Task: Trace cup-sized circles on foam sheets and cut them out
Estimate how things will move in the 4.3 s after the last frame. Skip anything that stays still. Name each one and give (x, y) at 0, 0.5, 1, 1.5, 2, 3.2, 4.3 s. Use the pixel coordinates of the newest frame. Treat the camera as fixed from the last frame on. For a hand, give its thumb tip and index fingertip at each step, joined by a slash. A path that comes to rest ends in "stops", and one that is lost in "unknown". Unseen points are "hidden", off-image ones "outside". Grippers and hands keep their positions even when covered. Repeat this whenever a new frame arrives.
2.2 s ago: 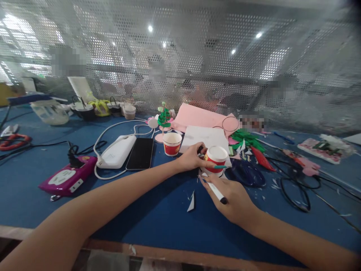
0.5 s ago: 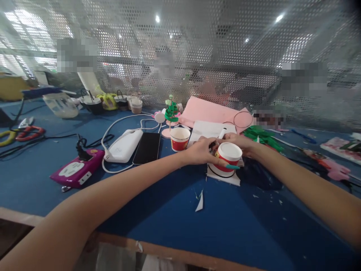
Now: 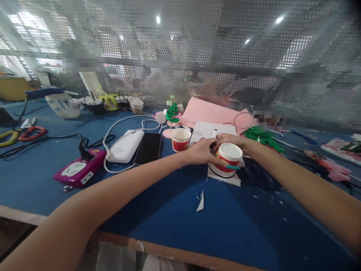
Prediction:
white marker pen: (215, 133) (213, 134) (230, 135) (259, 149) (268, 179) (217, 197) (303, 154)
right hand: (213, 148)/(219, 145) (214, 149)/(215, 147) (221, 142)/(236, 147) (249, 146)/(263, 165) (256, 178)/(250, 182) (219, 197)/(209, 181) (303, 151)/(279, 156)

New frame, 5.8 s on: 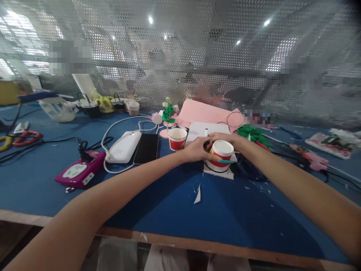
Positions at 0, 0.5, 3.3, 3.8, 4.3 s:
upside-down red and white paper cup: (221, 155) (221, 155) (223, 154) (203, 129) (200, 126)
red paper cup with yellow logo: (177, 139) (177, 139) (177, 139) (172, 135) (196, 124)
white marker pen: (206, 132) (207, 132) (211, 132) (266, 138) (252, 146)
left hand: (223, 161)/(210, 150) (222, 160)/(209, 150) (223, 161)/(208, 148) (203, 137)/(196, 132) (205, 147)/(212, 135)
right hand: (205, 145)/(203, 144) (205, 143)/(207, 142) (209, 133)/(215, 137) (264, 134)/(256, 138) (265, 137)/(251, 142)

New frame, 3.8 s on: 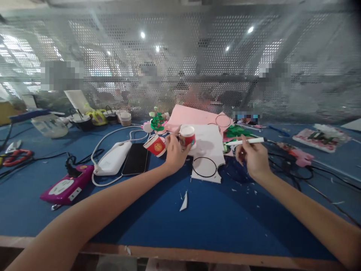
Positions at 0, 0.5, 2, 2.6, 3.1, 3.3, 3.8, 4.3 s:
upside-down red and white paper cup: (187, 137) (184, 134) (184, 134) (184, 134) (185, 141) (186, 144) (168, 156) (157, 147)
red paper cup with yellow logo: (156, 145) (158, 136) stops
white marker pen: (245, 142) (232, 151) (214, 167) (227, 136) hidden hidden hidden hidden
blue-handled scissors: (235, 170) (235, 170) (235, 170) (235, 170) (235, 170) (235, 170) (239, 153) (242, 142)
left hand: (189, 144)/(181, 140) (191, 154)/(197, 142) (194, 166)/(197, 170) (187, 145)/(175, 128) unknown
right hand: (242, 137)/(238, 142) (241, 141)/(229, 147) (216, 171)/(221, 173) (235, 144)/(237, 148) (241, 149)/(249, 146) (232, 162)/(239, 157) (238, 155)/(244, 159) (238, 142)/(233, 139)

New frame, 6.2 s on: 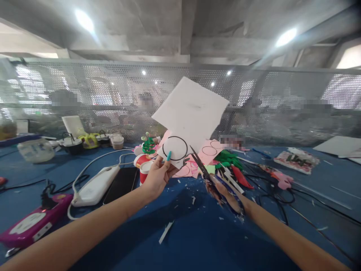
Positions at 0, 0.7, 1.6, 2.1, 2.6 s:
large white foam sheet: (191, 117) (202, 120) (204, 117) (209, 117) (213, 118)
blue-handled scissors: (212, 180) hidden (218, 180) (217, 180) (220, 182)
left hand: (172, 159)/(169, 150) (184, 167)/(181, 161) (184, 167)/(182, 160) (183, 166)/(181, 161) (181, 166)/(181, 158)

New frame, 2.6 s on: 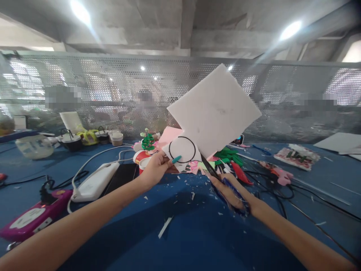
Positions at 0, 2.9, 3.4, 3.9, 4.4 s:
large white foam sheet: (213, 113) (191, 121) (194, 122) (206, 127) (206, 123)
left hand: (180, 162)/(180, 154) (179, 158)/(179, 153) (180, 159)/(179, 153) (185, 167)/(186, 165) (187, 170)/(187, 169)
right hand: (208, 176)/(212, 188) (228, 171)/(217, 190) (233, 164)/(217, 192) (228, 175)/(211, 189) (209, 176)/(214, 190)

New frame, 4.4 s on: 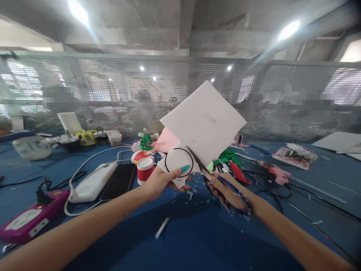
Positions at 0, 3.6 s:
large white foam sheet: (203, 123) (211, 139)

